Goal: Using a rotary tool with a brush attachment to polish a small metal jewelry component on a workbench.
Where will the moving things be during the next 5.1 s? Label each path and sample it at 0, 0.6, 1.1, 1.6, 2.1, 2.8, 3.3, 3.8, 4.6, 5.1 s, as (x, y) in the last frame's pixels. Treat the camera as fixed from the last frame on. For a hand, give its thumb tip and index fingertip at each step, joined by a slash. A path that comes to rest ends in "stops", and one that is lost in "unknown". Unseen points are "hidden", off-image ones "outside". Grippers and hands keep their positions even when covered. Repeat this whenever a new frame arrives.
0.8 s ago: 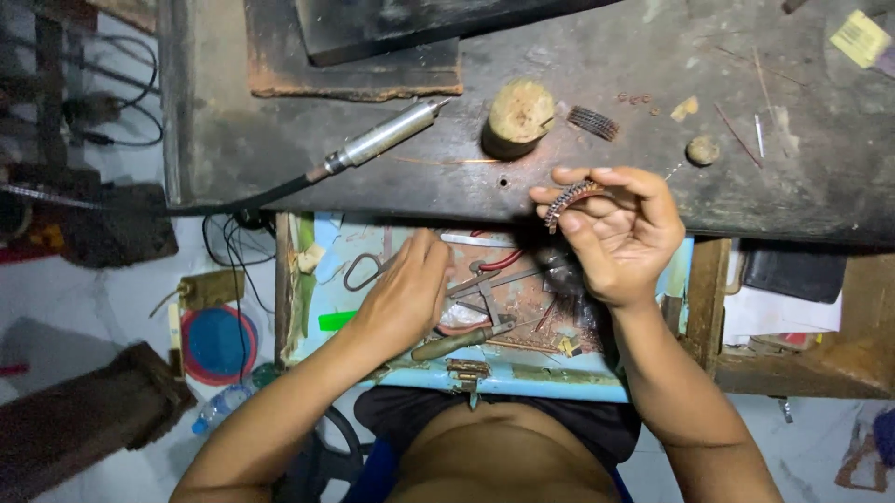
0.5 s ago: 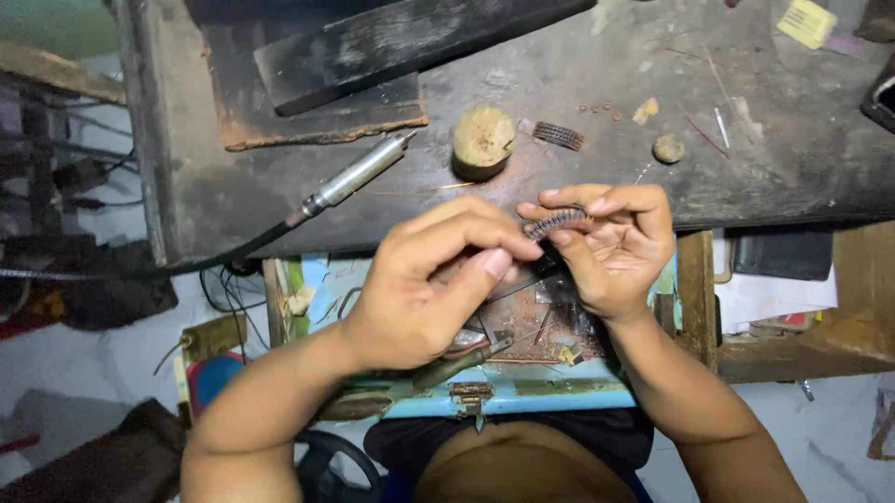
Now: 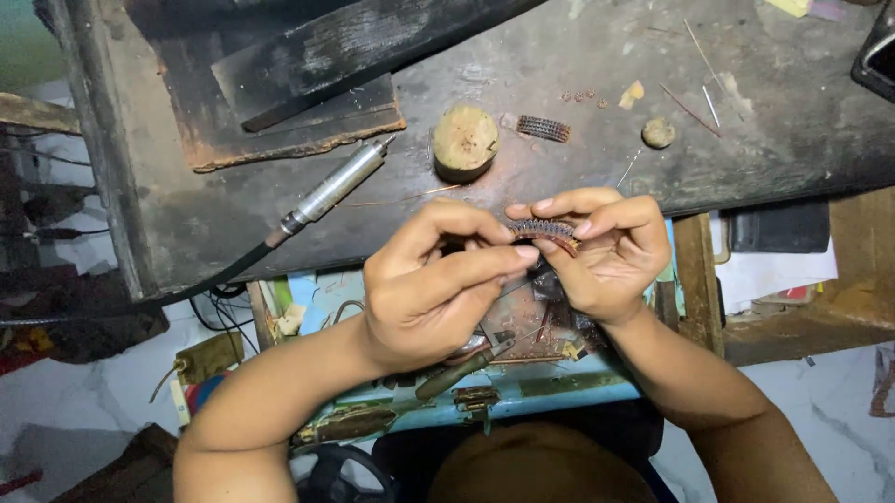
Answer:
curved beaded metal jewelry piece: (543, 229) (544, 241) (544, 243) (547, 235) (535, 223) (529, 229) (530, 229) (529, 199) (713, 184) (557, 213)
thin short metal pin: hidden hidden hidden hidden hidden hidden hidden hidden (623, 175) (615, 156)
left hand: (507, 271)/(526, 258) (508, 267)/(521, 253) (515, 262)/(508, 257) (501, 252)/(500, 241) (510, 259)/(506, 251) (507, 258)/(500, 250) (505, 251)/(503, 247) (520, 244)/(522, 242) (628, 187)/(637, 161) (485, 247)/(478, 231)
right hand: (544, 245)/(593, 229) (538, 257)/(585, 242) (536, 259)/(583, 245) (536, 245)/(565, 214) (531, 240)/(557, 191) (514, 260)/(542, 206) (508, 258)/(537, 207) (515, 213)/(539, 174) (702, 190)/(743, 162) (568, 214)/(578, 202)

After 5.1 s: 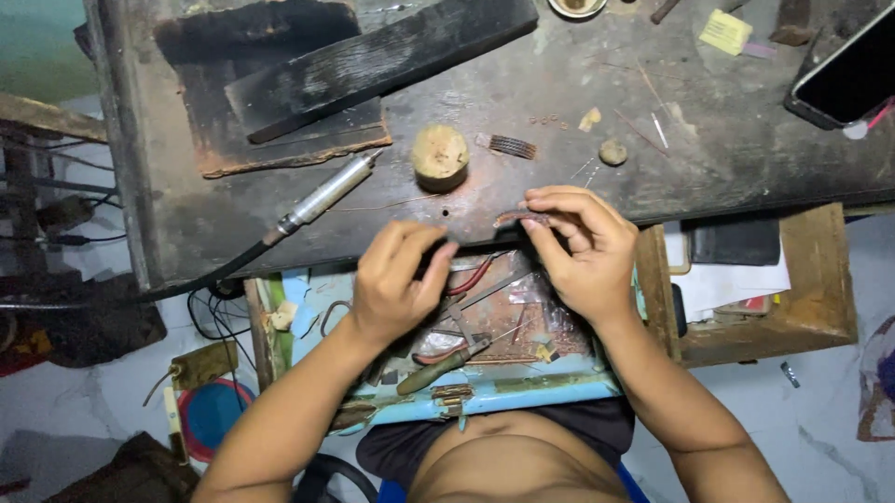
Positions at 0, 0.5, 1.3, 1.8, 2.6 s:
curved beaded metal jewelry piece: (519, 215) (501, 185) (491, 207) (501, 220) (505, 223)
left hand: (455, 245)/(448, 230) (379, 185)/(372, 177) (383, 182)/(378, 171) (385, 183)/(382, 173) (388, 193)/(385, 183)
right hand: (529, 217)/(537, 206) (511, 197)/(520, 180) (497, 212)/(516, 200) (498, 230)/(533, 202) (510, 225)/(529, 210)

